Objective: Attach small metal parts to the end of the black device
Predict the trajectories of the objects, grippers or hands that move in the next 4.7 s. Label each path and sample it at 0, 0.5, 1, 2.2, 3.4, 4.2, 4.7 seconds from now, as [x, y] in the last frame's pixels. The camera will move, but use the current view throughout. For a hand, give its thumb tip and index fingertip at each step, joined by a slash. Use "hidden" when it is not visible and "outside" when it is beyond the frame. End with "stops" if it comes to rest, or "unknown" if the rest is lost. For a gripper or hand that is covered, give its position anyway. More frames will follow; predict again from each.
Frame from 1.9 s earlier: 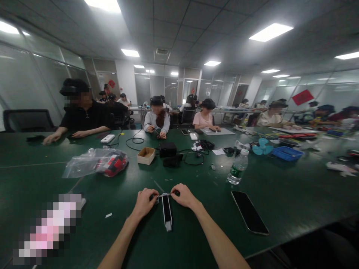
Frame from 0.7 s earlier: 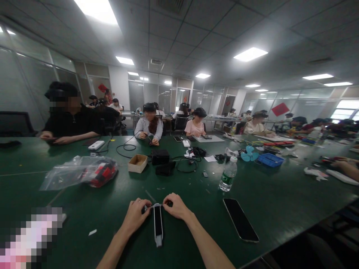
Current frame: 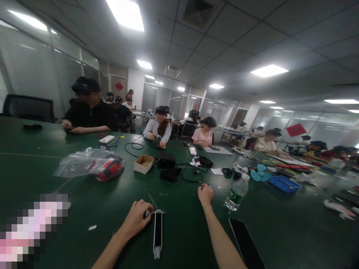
right hand: [202, 187]/[202, 186] [200, 182]/[200, 182] [196, 182]/[195, 183] [158, 208]/[156, 212] [166, 211]/[166, 214] stops

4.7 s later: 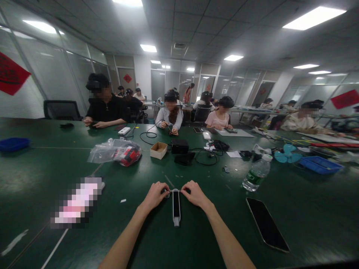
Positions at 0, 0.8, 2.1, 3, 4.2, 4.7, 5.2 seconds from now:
small metal bracket: [226, 170] [226, 170] [226, 170] [224, 167] [186, 189] stops
left hand: [169, 192]/[169, 192] [169, 191]/[170, 191] [168, 190]/[168, 191] [169, 187]/[170, 188] [175, 196]/[177, 189] [178, 198]/[181, 190] [178, 199]/[180, 191]
right hand: [182, 190]/[182, 192] [182, 190]/[182, 192] [183, 190]/[182, 191] [220, 170]/[224, 166] [186, 189]/[182, 188] stops

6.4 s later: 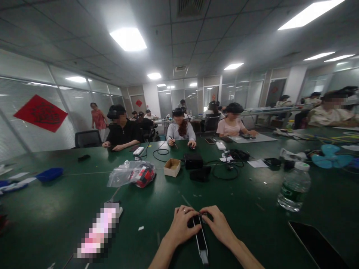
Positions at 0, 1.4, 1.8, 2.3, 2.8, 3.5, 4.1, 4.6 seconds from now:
right hand: [204, 215]/[200, 213] [247, 181]/[251, 180] [249, 179]/[249, 179] [216, 192]/[213, 191] [205, 212]/[201, 211] [205, 213]/[199, 211] [205, 213]/[202, 214] [205, 213]/[202, 214]

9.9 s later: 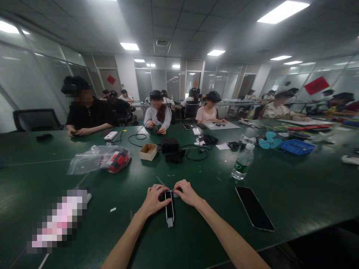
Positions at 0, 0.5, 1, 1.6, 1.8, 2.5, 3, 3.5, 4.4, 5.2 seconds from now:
tiny metal screw: [225, 161] [225, 161] [225, 161] [225, 161] [225, 161] hidden hidden [177, 184] hidden hidden
right hand: [175, 191]/[175, 192] [175, 190]/[173, 191] [174, 190]/[172, 193] [176, 191]/[175, 190] [183, 185]/[181, 185] [222, 163]/[223, 161] [220, 163]/[219, 162] [179, 183]/[176, 185] [175, 190]/[173, 192] [175, 191]/[172, 193]

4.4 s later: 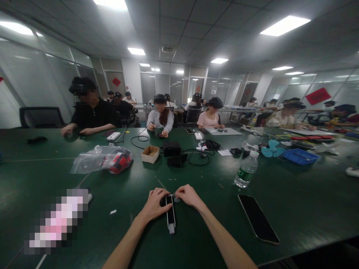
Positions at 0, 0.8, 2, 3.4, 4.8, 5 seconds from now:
right hand: [177, 194]/[174, 196] [177, 196]/[173, 197] [177, 194]/[175, 198] [178, 198]/[175, 196] [189, 190]/[186, 187] [186, 189]/[184, 190]

